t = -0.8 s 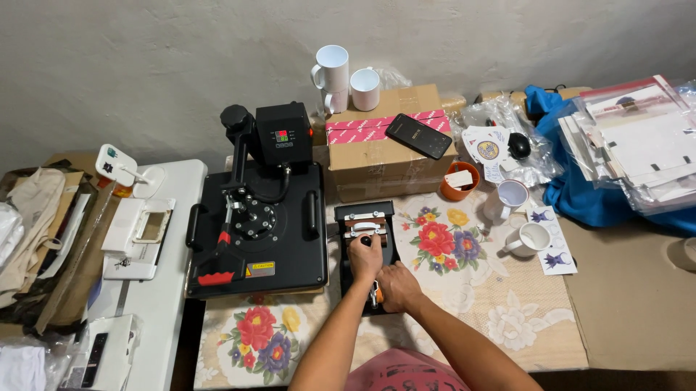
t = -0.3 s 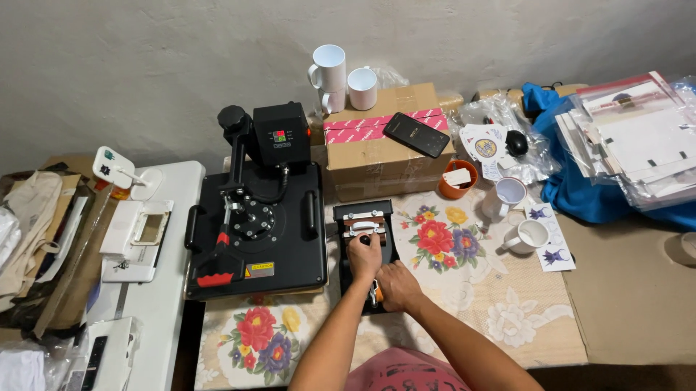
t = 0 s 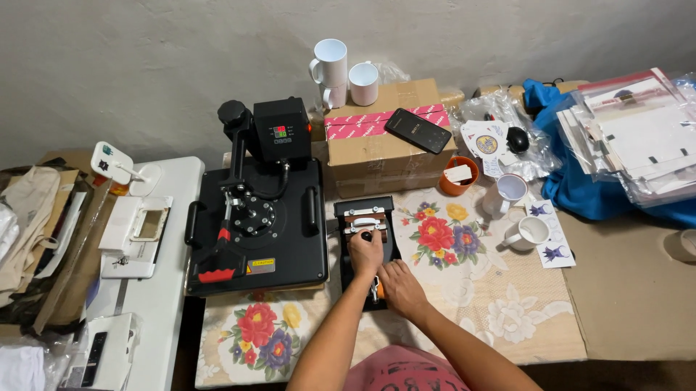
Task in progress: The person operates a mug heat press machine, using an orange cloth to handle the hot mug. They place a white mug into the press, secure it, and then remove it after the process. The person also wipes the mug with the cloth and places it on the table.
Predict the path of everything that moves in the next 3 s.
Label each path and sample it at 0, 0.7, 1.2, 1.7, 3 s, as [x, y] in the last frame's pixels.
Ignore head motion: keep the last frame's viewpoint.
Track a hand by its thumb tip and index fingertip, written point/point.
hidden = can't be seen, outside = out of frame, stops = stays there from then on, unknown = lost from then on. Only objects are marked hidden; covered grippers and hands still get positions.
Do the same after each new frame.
orange cloth: [381, 290] [389, 268] [389, 279] [403, 270] [475, 250]
mug press lever with black grip: [367, 238] [364, 237] [363, 239] [384, 341] [380, 340]
left hand: [374, 231]/[375, 245] [373, 231]/[373, 245] [370, 225]/[375, 246] [398, 369]/[402, 360] [436, 356]/[421, 355]
right hand: [385, 286]/[379, 272] [390, 287]/[383, 278] [399, 297]/[391, 284] [401, 283]/[405, 267] [466, 261]/[470, 243]

